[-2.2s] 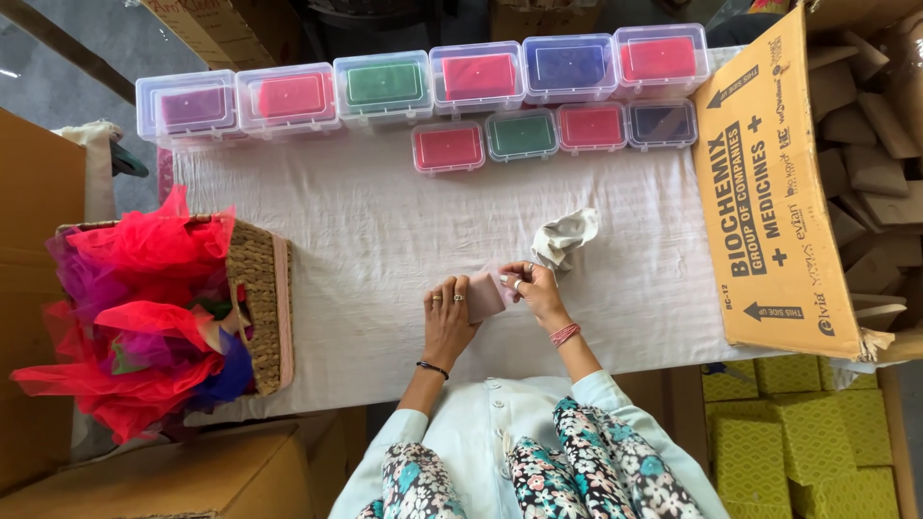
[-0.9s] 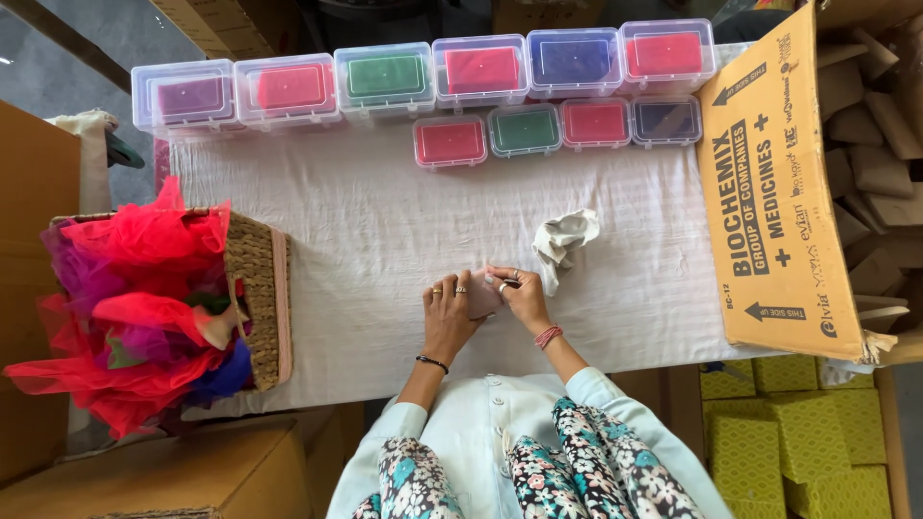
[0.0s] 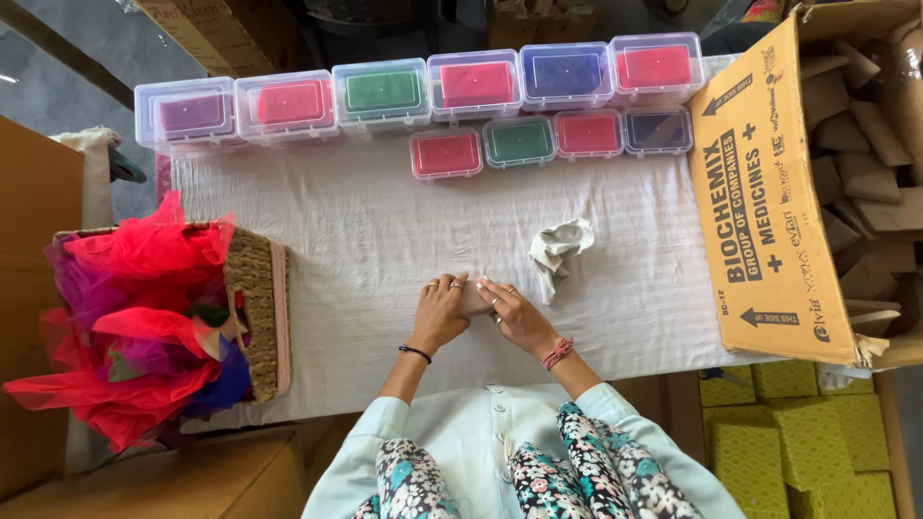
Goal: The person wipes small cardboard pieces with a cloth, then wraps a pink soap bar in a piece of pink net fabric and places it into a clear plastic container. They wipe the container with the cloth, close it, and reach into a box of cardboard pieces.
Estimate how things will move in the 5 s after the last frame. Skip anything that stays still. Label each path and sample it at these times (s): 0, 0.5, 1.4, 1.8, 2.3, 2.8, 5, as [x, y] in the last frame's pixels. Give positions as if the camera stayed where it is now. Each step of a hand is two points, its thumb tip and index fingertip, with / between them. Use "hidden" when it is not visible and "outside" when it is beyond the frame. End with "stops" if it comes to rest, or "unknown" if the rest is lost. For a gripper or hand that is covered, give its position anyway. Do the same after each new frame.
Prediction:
pink net-wrapped bar: [473, 296] [481, 296] [470, 277] [465, 274] [468, 272] [468, 272] [453, 284]
left hand: [462, 321]/[463, 273] [471, 309]/[479, 269] [463, 266]/[443, 224] [442, 273]/[429, 256] [448, 275]/[433, 260] [452, 273]/[435, 255] [519, 503]/[500, 484]
right hand: [500, 316]/[480, 287] [497, 311]/[488, 289] [485, 273]/[484, 256] [486, 270]/[496, 250] [496, 267]/[495, 254] [496, 265]/[498, 255] [516, 257]/[524, 244]

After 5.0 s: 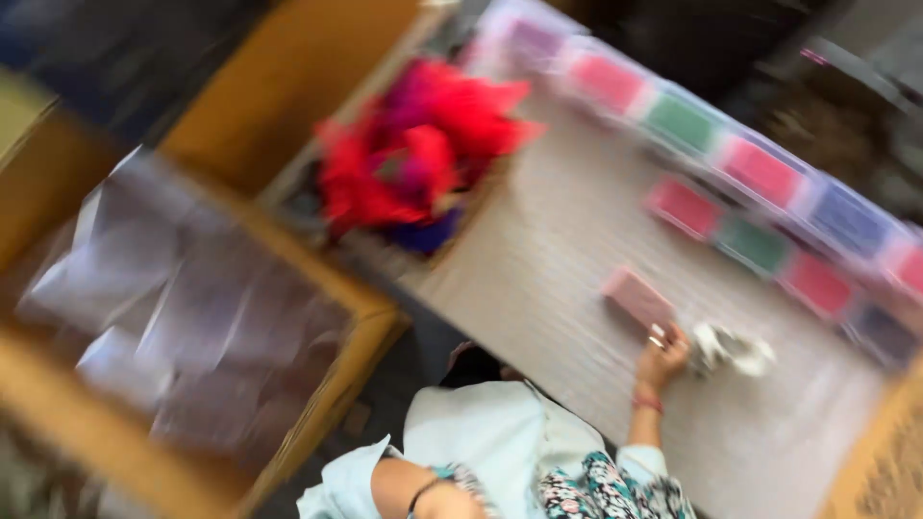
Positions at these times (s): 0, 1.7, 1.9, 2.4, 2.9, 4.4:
small clear hinged plastic container: hidden [247, 230] [466, 231] [594, 327] [642, 315] [683, 296]
white wiping cloth: [730, 350] [730, 350] [730, 350] [709, 371] [611, 302] [667, 327]
left hand: [568, 505]/[569, 475] [282, 285]/[246, 253] [435, 276]/[425, 246] [551, 315]/[549, 283] [594, 267]/[635, 280] [665, 311]/[682, 270]
right hand: [655, 328]/[671, 324] [624, 349]/[634, 340] [631, 348]/[641, 337] [708, 367]/[724, 354] [602, 341]/[612, 298] [698, 320]/[678, 302]

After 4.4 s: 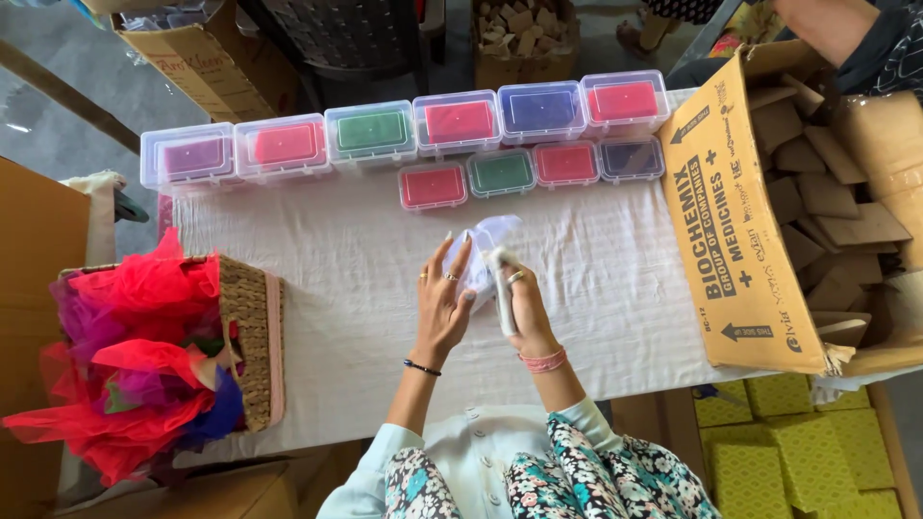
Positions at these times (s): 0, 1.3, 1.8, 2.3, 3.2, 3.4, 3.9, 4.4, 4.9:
small clear hinged plastic container: [477, 262] [453, 258] [442, 270] [456, 289] [467, 288] [460, 299] [470, 277] [460, 264] [461, 266]
white wiping cloth: [500, 281] [477, 254] [483, 262] [452, 247] [476, 255] [460, 264] [522, 292] [473, 300] [508, 285]
left hand: [471, 288]/[464, 241] [423, 264]/[455, 261] [415, 268]/[445, 254] [441, 281]/[455, 294] [455, 289]/[477, 301] [449, 289]/[469, 304] [421, 277]/[447, 279] [428, 280]/[450, 258] [411, 275]/[454, 261]
right hand: [512, 260]/[491, 259] [481, 281]/[470, 258] [470, 299]/[471, 261] [470, 269]/[456, 249] [480, 272]/[478, 254] [471, 283]/[463, 262] [530, 273]/[510, 267] [482, 319]/[469, 295] [515, 282]/[528, 266]

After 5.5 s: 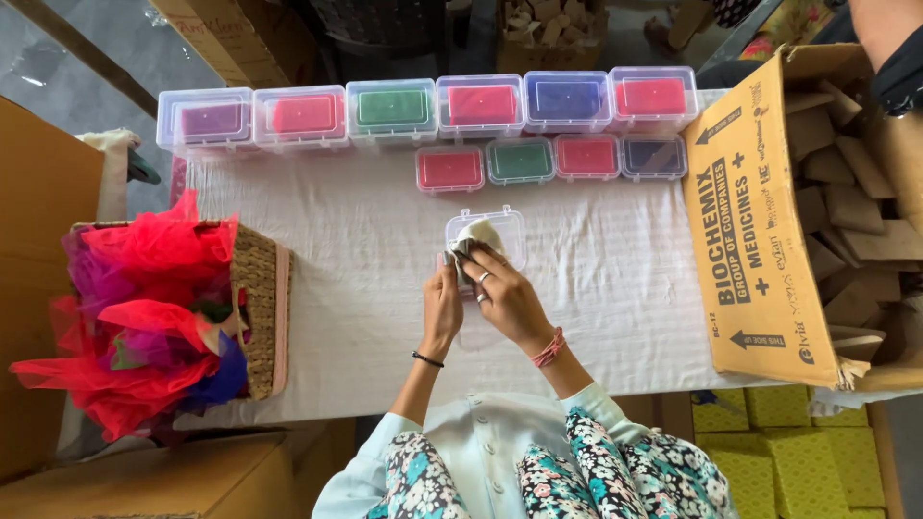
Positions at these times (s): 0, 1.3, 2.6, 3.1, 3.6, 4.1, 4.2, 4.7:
small clear hinged plastic container: [483, 257] [470, 263] [446, 284] [384, 281] [373, 281] stops
white wiping cloth: [477, 241] [503, 270] [551, 241] stops
left hand: [446, 266]/[462, 290] [432, 263]/[460, 251] [396, 278]/[425, 284] [343, 270]/[347, 271] [440, 272]/[435, 249] [441, 293]/[436, 265] [445, 296]/[436, 263] [444, 289]/[429, 255]
right hand: [492, 282]/[469, 256] [498, 287]/[495, 276] [495, 302]/[489, 282] [518, 305]/[510, 301] [506, 295]/[515, 283] [476, 294]/[500, 258] [475, 298]/[498, 254] [487, 289]/[504, 261]

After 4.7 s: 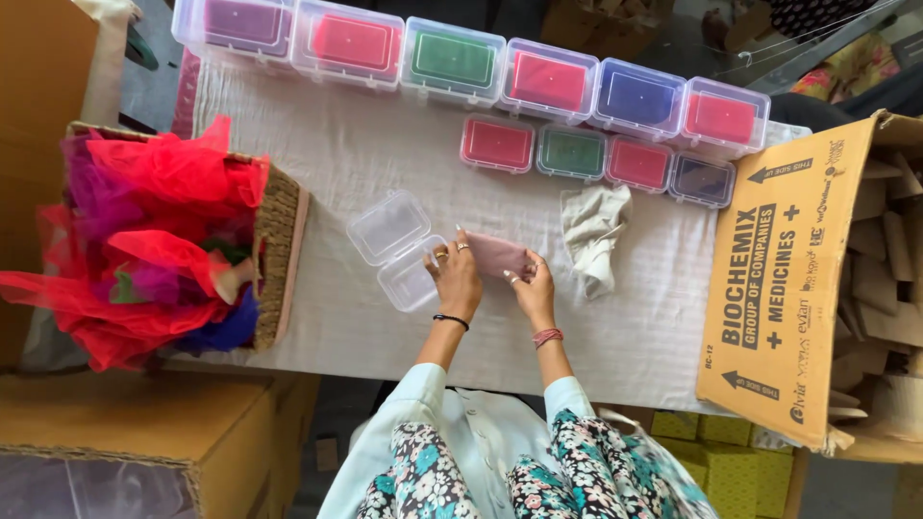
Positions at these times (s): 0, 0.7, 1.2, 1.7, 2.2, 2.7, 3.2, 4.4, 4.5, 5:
pink net-wrapped bar: [496, 257] [499, 249] [422, 275] [407, 291] [415, 291] [423, 289] [424, 287] [421, 290] [420, 290] [421, 299]
small clear hinged plastic container: [402, 251] [402, 251] [402, 251] [402, 251] [407, 273] [412, 268] [412, 263] [406, 270] [405, 271] [412, 277]
left hand: [465, 269]/[457, 230] [468, 247]/[461, 230] [392, 283]/[386, 276] [365, 298]/[364, 285] [386, 295]/[373, 277] [418, 313]/[408, 273] [424, 307]/[411, 272] [407, 290]/[400, 276] [408, 292]/[401, 277] [413, 301]/[409, 284]
right hand: [506, 276]/[529, 250] [522, 272]/[531, 243] [452, 280]/[451, 253] [435, 297]/[441, 274] [440, 304]/[455, 270] [437, 322]/[446, 286] [438, 326]/[448, 290] [419, 330]/[444, 282] [421, 320]/[449, 274] [443, 280]/[442, 275]

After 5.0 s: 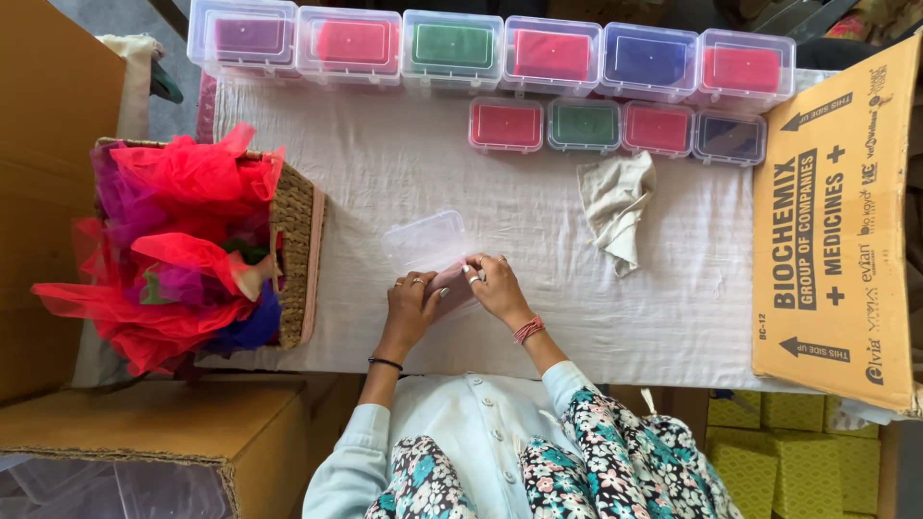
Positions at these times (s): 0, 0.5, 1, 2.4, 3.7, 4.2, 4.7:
pink net-wrapped bar: [448, 288] [453, 294] [441, 302] [489, 260] [457, 225] [427, 139] [429, 114]
small clear hinged plastic container: [437, 265] [438, 269] [437, 276] [488, 258] [454, 225] [425, 138] [428, 115]
left hand: [440, 291]/[435, 276] [450, 298]/[444, 279] [423, 288]/[410, 269] [485, 291]/[492, 248] [455, 249]/[454, 216] [436, 175]/[427, 136] [446, 171]/[429, 111]
right hand: [468, 268]/[466, 264] [471, 268]/[477, 270] [474, 266]/[488, 258] [514, 275]/[526, 241] [508, 283]/[531, 252] [508, 283]/[523, 255] [508, 283]/[520, 259]

